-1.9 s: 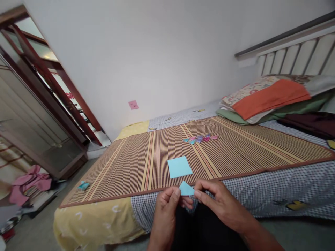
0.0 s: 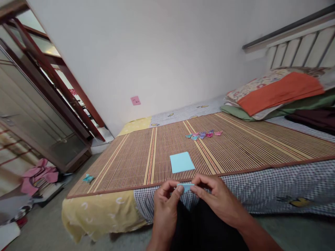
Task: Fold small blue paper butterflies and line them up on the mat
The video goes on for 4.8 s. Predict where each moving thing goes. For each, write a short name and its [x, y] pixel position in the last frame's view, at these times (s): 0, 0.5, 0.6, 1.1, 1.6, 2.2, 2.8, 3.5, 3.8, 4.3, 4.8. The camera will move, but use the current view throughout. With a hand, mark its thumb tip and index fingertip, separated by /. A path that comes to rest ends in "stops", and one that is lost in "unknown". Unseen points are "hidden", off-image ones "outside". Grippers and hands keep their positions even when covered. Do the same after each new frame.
small folded light blue paper: [186, 188] [188, 188] [189, 188] [188, 184] [190, 189] [194, 191] [192, 194] [189, 185] [189, 187] [188, 181] [178, 175]
left hand: [182, 184]/[182, 188] [184, 186]/[184, 191] [184, 186]/[184, 191] [186, 186]/[188, 196] [188, 190]/[187, 199] [187, 190]/[188, 194] [194, 193]/[189, 204] [196, 194]/[194, 203] [195, 194]/[193, 210] [192, 191]/[192, 206] [178, 168]/[178, 175]
right hand: [190, 185]/[195, 193] [194, 184]/[199, 194] [195, 184]/[200, 194] [195, 180]/[198, 191] [191, 182]/[194, 190] [194, 182]/[199, 191] [190, 185]/[193, 193] [192, 181]/[195, 191] [192, 184]/[196, 195] [190, 177]/[194, 188] [177, 167]/[184, 176]

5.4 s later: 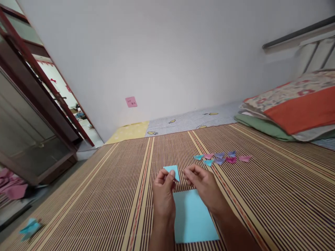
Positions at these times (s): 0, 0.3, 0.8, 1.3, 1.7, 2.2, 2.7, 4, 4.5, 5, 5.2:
small folded light blue paper: [173, 172] [178, 176] [179, 181] [186, 198] [178, 190] [173, 187] [181, 181] [187, 176] [179, 177] [174, 177] [173, 177]
left hand: [174, 169]/[171, 176] [181, 176]/[178, 179] [181, 182]/[179, 173] [171, 177]/[176, 175] [169, 176]/[169, 173] [161, 173]/[164, 170] [178, 176]/[178, 182] [186, 178]/[180, 179] [179, 176]/[178, 174] [171, 175]/[171, 172] [171, 175]/[170, 171]
right hand: [184, 169]/[184, 176] [181, 173]/[180, 174] [180, 174]/[179, 181] [180, 172]/[179, 176] [180, 171]/[178, 173] [170, 179]/[170, 180] [182, 169]/[183, 178] [192, 174]/[187, 172] [186, 178]/[178, 175] [181, 184]/[172, 177] [180, 180]/[176, 178]

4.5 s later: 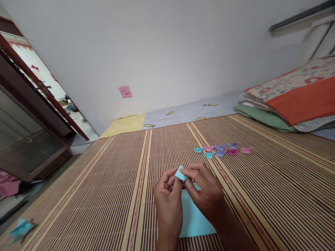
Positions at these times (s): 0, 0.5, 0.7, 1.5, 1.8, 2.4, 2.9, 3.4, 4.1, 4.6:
small folded light blue paper: [181, 174] [176, 175] [175, 175] [178, 172] [179, 172] [182, 172] [187, 172] [185, 173] [190, 175] [185, 175]
left hand: [182, 174]/[180, 170] [173, 174]/[172, 169] [173, 173]/[171, 168] [181, 175]/[182, 182] [183, 175]/[184, 183] [186, 177]/[185, 191] [184, 174]/[196, 191] [187, 177]/[192, 192] [187, 177]/[193, 189] [186, 176]/[188, 184]
right hand: [189, 175]/[181, 173] [184, 182]/[174, 175] [183, 178]/[178, 177] [183, 171]/[184, 178] [184, 171]/[184, 175] [185, 170]/[184, 173] [189, 164]/[190, 177] [187, 166]/[186, 176] [191, 165]/[191, 174] [186, 167]/[186, 176]

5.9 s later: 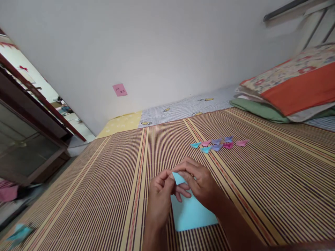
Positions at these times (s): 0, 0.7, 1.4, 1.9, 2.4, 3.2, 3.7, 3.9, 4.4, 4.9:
small folded light blue paper: [178, 178] [179, 176] [176, 171] [180, 175] [182, 176] [180, 174] [178, 182] [176, 177] [178, 180] [179, 170]
left hand: [176, 171]/[180, 178] [176, 169]/[179, 179] [178, 173]/[174, 180] [185, 175]/[178, 183] [187, 178]/[187, 190] [180, 172]/[188, 183] [177, 172]/[177, 181] [174, 168]/[174, 179] [177, 169]/[177, 177] [181, 177]/[179, 169]
right hand: [181, 170]/[173, 175] [180, 167]/[176, 163] [180, 167]/[188, 182] [182, 167]/[186, 177] [183, 167]/[189, 178] [182, 168]/[187, 180] [178, 173]/[185, 185] [177, 171]/[181, 183] [177, 172]/[184, 180] [181, 163]/[185, 173]

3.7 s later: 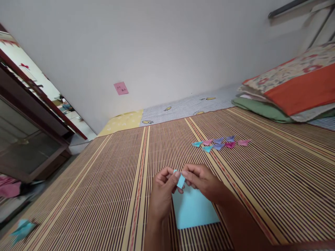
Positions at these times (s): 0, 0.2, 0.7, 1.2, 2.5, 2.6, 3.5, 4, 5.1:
small folded light blue paper: [181, 180] [178, 176] [180, 178] [181, 168] [176, 166] stops
left hand: [180, 171]/[179, 179] [176, 167]/[176, 177] [180, 167]/[179, 175] [183, 175]/[181, 167] [175, 171]/[173, 169] [177, 172]/[173, 169] [175, 173]/[172, 168] [175, 173]/[173, 170] [174, 170]/[174, 172]
right hand: [180, 171]/[187, 183] [180, 169]/[183, 181] [179, 170]/[186, 178] [183, 162]/[187, 172] [181, 172]/[179, 170] [181, 173]/[180, 170] [182, 173]/[180, 169] [182, 174]/[181, 170] [180, 168]/[179, 172]

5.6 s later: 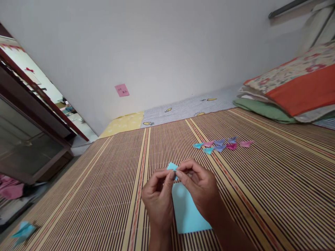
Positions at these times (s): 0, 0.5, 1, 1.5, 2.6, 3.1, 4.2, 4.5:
small folded light blue paper: [173, 169] [174, 169] [174, 170] [175, 170] [174, 172] [175, 172] [176, 179] [176, 181]
left hand: [173, 173]/[172, 173] [173, 170]/[165, 165] [173, 172]/[174, 172] [172, 170]/[174, 172] [173, 169]/[172, 173] [174, 170]/[174, 173] [177, 177]/[176, 180] [176, 180]/[175, 184]
right hand: [178, 171]/[178, 174] [179, 171]/[181, 175] [178, 172]/[181, 177] [179, 172]/[183, 177] [178, 173]/[180, 178] [178, 172]/[181, 177] [182, 181]/[185, 187] [182, 185]/[186, 191]

